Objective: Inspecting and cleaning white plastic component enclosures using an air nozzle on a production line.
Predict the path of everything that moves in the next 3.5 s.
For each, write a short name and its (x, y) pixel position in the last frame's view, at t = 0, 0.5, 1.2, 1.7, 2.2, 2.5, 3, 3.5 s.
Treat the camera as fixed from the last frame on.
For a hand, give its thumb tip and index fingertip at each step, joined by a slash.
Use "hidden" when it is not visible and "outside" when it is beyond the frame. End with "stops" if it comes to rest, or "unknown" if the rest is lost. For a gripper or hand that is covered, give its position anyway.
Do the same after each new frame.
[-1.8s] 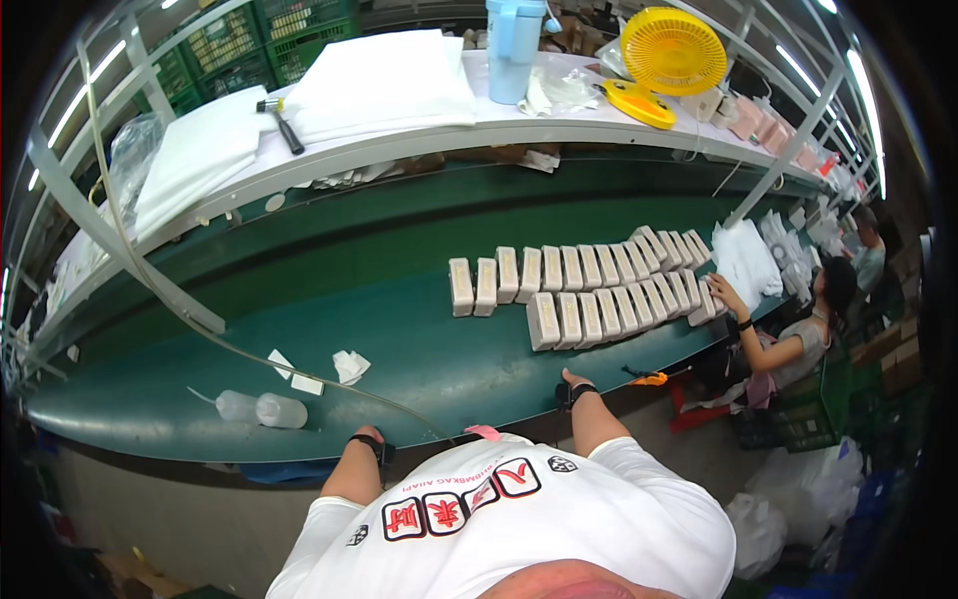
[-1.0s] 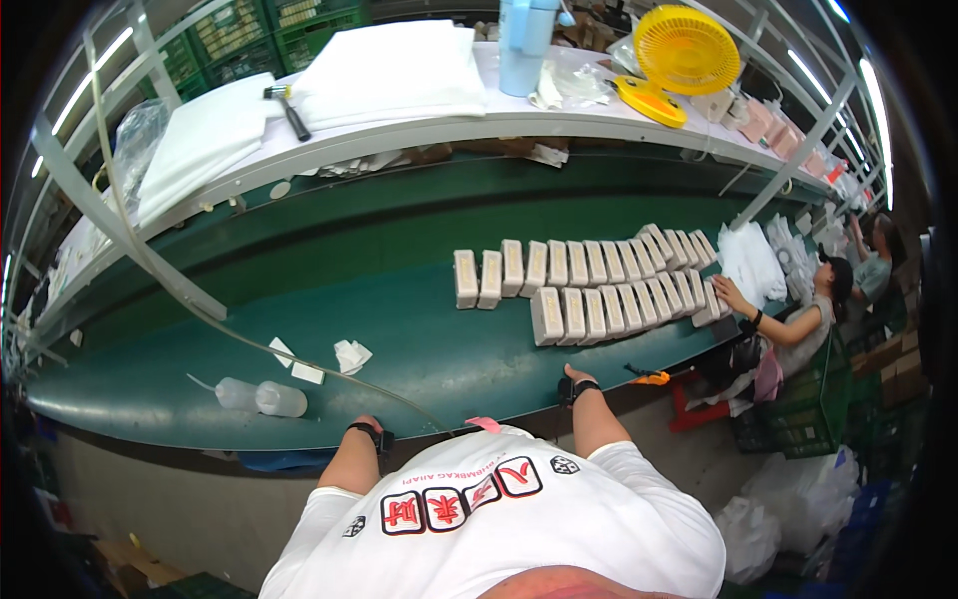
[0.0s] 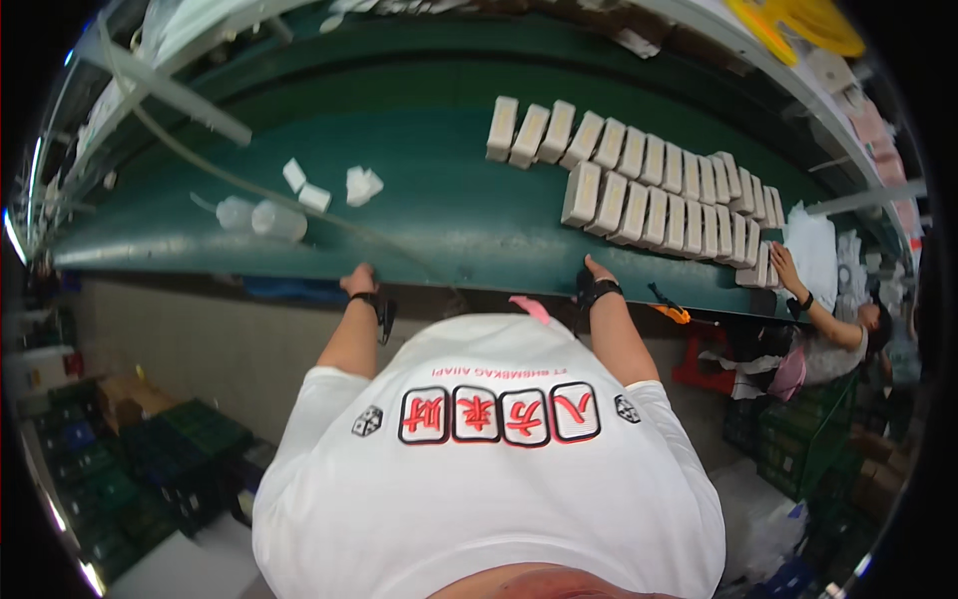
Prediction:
left hand: (362, 262)/(356, 270) (447, 380)/(442, 384) (473, 352)/(472, 357) (446, 359)/(441, 362) (461, 324)/(451, 324) (451, 335)/(440, 332) (434, 328)/(433, 327) (475, 339)/(477, 331)
right hand: (585, 255)/(579, 269) (588, 267)/(582, 278) (587, 269)/(578, 282) (586, 263)/(574, 280) (590, 261)/(581, 272) (588, 268)/(583, 274) (583, 271)/(582, 277) (588, 340)/(586, 335)

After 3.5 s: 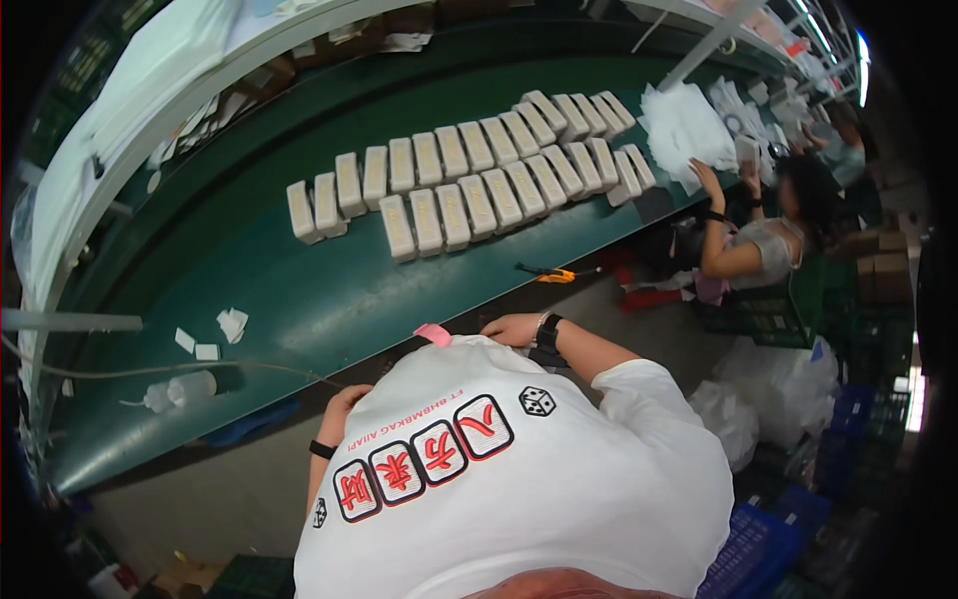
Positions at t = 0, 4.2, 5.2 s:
left hand: (374, 404)/(374, 395) (375, 419)/(377, 414) (419, 400)/(426, 382)
right hand: (486, 346)/(485, 342) (571, 396)/(571, 394) (544, 376)/(550, 376)

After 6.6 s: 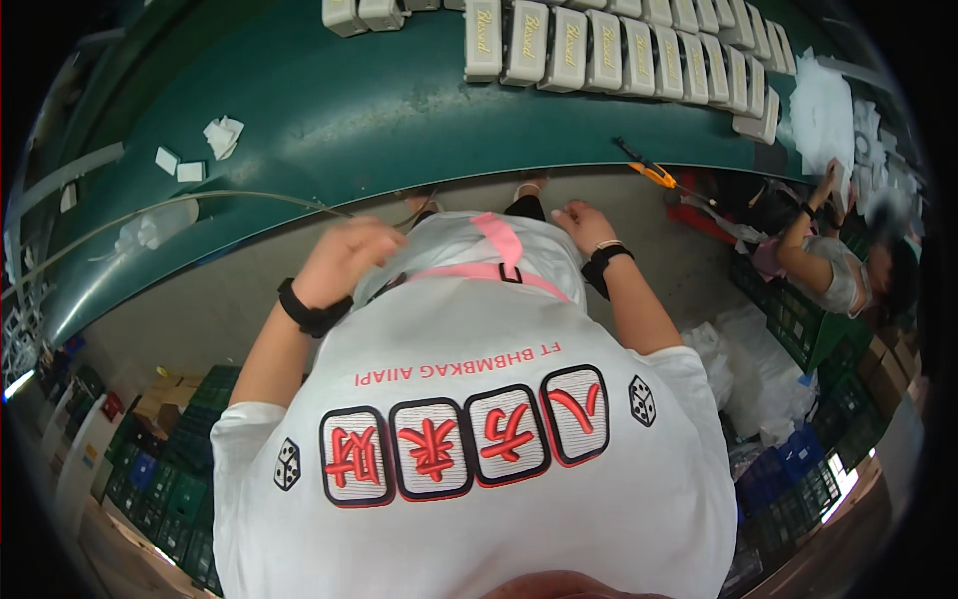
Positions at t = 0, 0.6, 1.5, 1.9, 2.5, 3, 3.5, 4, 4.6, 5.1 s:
white wiping cloth: (223, 136) (223, 136) (223, 136) (223, 136) (223, 136) (223, 136) (223, 136) (202, 164) (318, 184) (559, 175)
left hand: (391, 252)/(397, 240) (344, 236)/(336, 240) (363, 216)/(363, 219) (386, 197)/(381, 201) (377, 216)/(372, 214) (336, 249)/(338, 249) (235, 170)/(232, 168) (219, 166)/(206, 166) (294, 201)/(282, 177) (482, 176)/(476, 125)
right hand: (561, 214)/(569, 211) (530, 219)/(532, 217) (572, 248)/(574, 248) (580, 243)/(580, 242) (582, 196)/(585, 195) (549, 194)/(554, 190) (477, 170)/(486, 167) (469, 171)/(476, 168) (473, 177)/(478, 146) (532, 177)/(526, 149)

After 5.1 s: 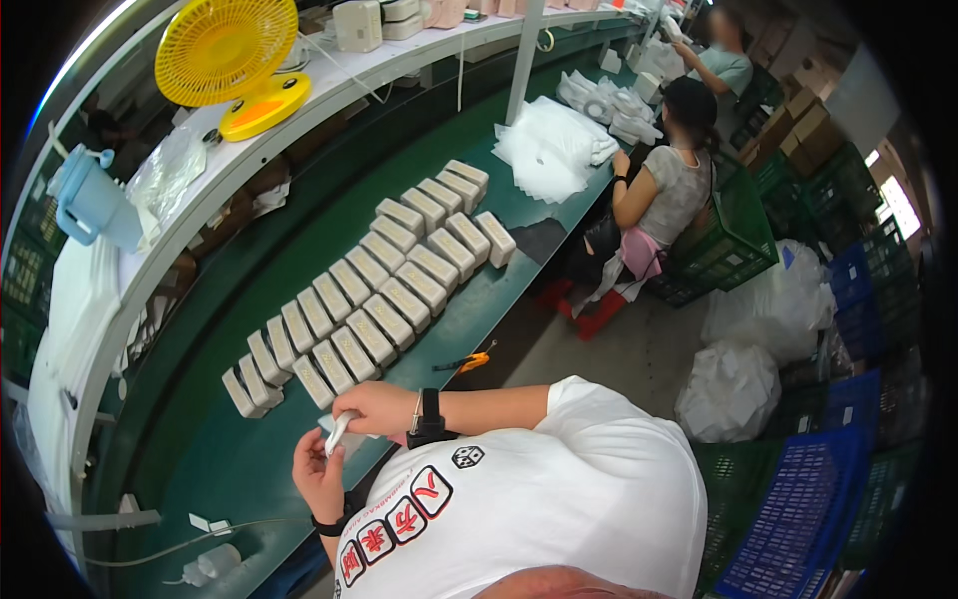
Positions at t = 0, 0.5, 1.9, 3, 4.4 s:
white wiping cloth: (337, 431) (301, 447) (294, 448) (316, 482) (304, 470)
left hand: (339, 450)/(320, 431) (301, 467)/(296, 463) (286, 468)/(277, 458) (303, 469)/(296, 469) (289, 481)/(284, 477)
right hand: (351, 437)/(345, 427) (313, 439)/(310, 431) (307, 430)/(298, 417) (333, 475)/(317, 460) (340, 467)/(331, 455)

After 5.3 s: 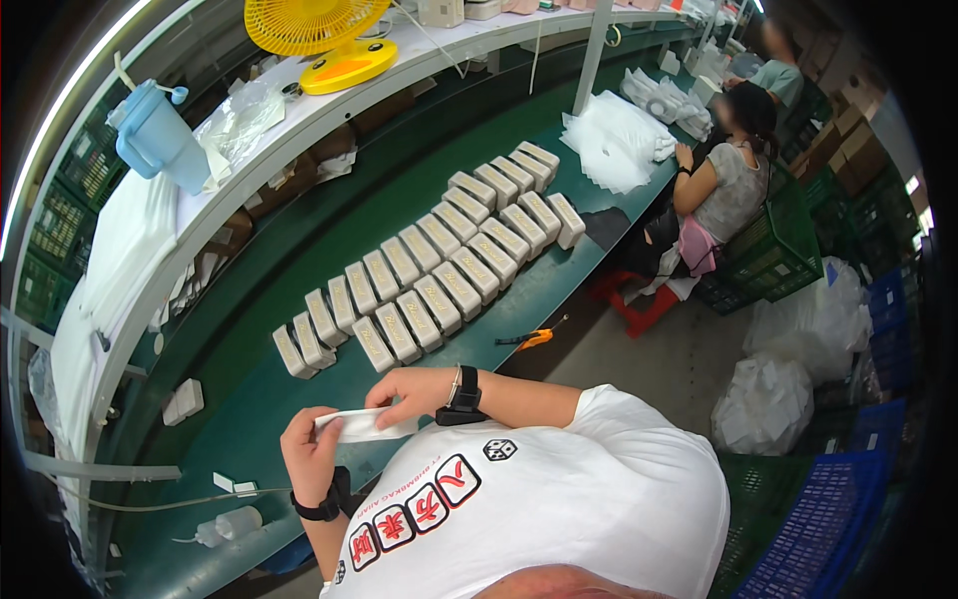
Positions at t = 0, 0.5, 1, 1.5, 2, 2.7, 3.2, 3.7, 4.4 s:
white wiping cloth: (364, 425) (406, 353) (467, 369) (470, 367) (468, 366) (472, 366) (488, 354) (487, 357) (493, 368)
white plastic enclosure: (189, 394) (189, 394) (189, 394) (189, 394) (189, 394) (189, 394) (189, 394) (189, 394) (214, 309)
left hand: (341, 424)/(336, 418) (368, 470)/(357, 463) (378, 484)/(367, 482) (381, 479)/(371, 478) (377, 472)/(366, 473) (385, 472)/(369, 475) (390, 467)/(382, 472) (386, 469)/(377, 475) (268, 337)/(258, 304)
right hand: (386, 431)/(380, 426) (406, 362)/(406, 353) (457, 373)/(459, 367) (461, 361)/(469, 357) (460, 357)/(465, 355) (465, 356)/(465, 357) (475, 343)/(475, 345) (474, 342)/(476, 347) (483, 354)/(487, 360)

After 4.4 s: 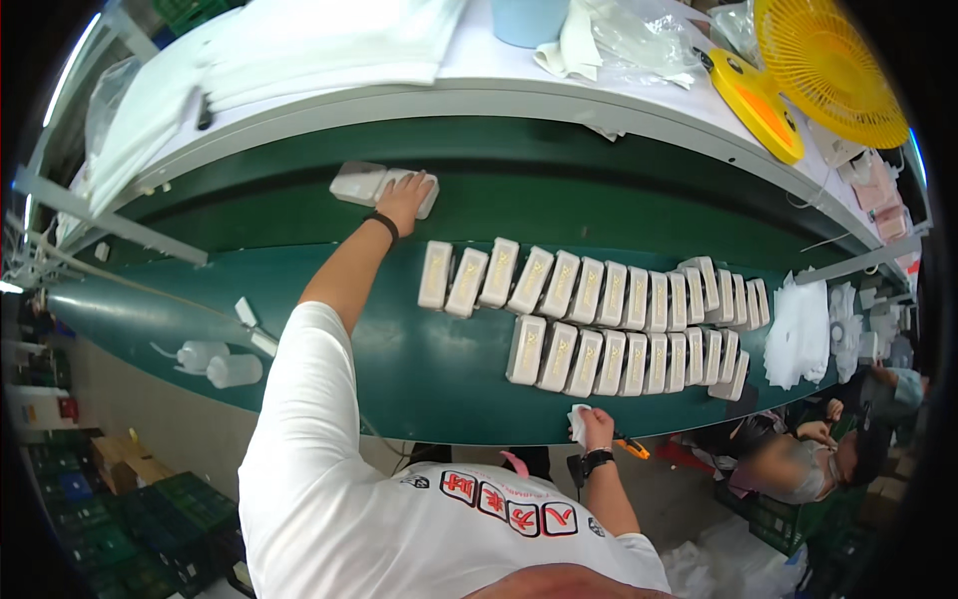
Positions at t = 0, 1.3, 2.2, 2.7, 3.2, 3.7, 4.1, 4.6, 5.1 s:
white wiping cloth: (578, 424) (585, 419) (569, 420) (593, 463) (621, 449) hidden hidden hidden hidden
orange air nozzle gun: (632, 446) (632, 446) (632, 446) (632, 446) (645, 442) (514, 484) (430, 486) (424, 492) (450, 478)
white plastic enclosure: (410, 193) (309, 300) (315, 293) stops
white plastic enclosure: (359, 183) (359, 183) (448, 175) (423, 196) (393, 461) (330, 506) (306, 522) (320, 535) (330, 520)
left hand: (411, 219)/(428, 181) (337, 320)/(308, 291) (438, 177)/(433, 187) (366, 194)/(380, 195) (368, 385)/(380, 366) (346, 435)/(349, 415) (332, 459)/(312, 435) (331, 474)/(319, 438) (325, 490)/(332, 462)
right hand: (582, 407)/(579, 413) (590, 403)/(585, 411) (572, 411)/(571, 420) (588, 454)/(600, 449) (633, 430)/(635, 425) (545, 456)/(547, 431) (469, 464)/(480, 443) (461, 466)/(472, 444) (479, 459)/(491, 438)

